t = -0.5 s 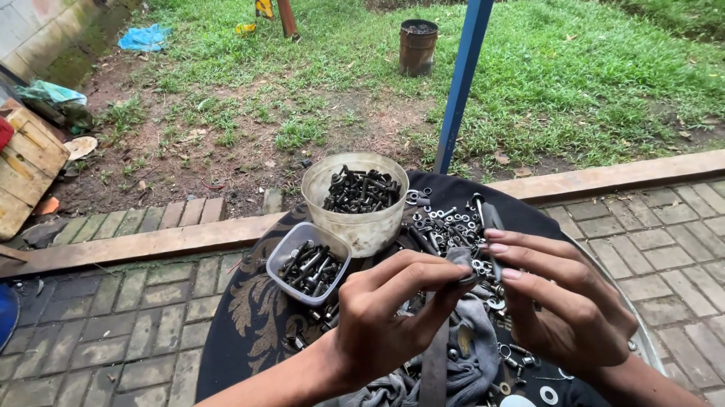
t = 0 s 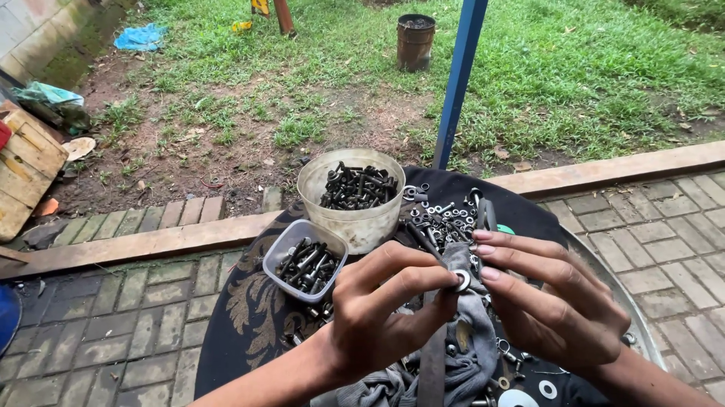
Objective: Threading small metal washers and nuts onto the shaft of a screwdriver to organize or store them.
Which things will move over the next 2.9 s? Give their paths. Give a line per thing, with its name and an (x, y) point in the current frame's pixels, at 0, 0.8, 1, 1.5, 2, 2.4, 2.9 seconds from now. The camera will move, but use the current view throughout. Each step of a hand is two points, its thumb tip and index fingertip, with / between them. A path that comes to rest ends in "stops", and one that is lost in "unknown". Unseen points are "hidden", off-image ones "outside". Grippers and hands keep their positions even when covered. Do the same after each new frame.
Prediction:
small metal washer: (460, 279) (456, 274) (459, 274) (458, 274) (459, 255) stops
slim gray tool: (487, 223) (484, 223) (482, 224) (495, 214) (464, 247) (471, 246) (471, 254)
left hand: (454, 289)/(454, 275) (448, 282)/(453, 267) (456, 282)/(456, 265) (455, 279)/(455, 258) (450, 269)/(453, 247) (452, 278)/(460, 241) (457, 280)/(462, 244)
right hand: (481, 277)/(485, 273) (474, 278)/(484, 271) (473, 276)/(483, 270) (479, 268)/(488, 259) (472, 271)/(466, 263) (480, 257)/(489, 246) (476, 263)/(484, 250)

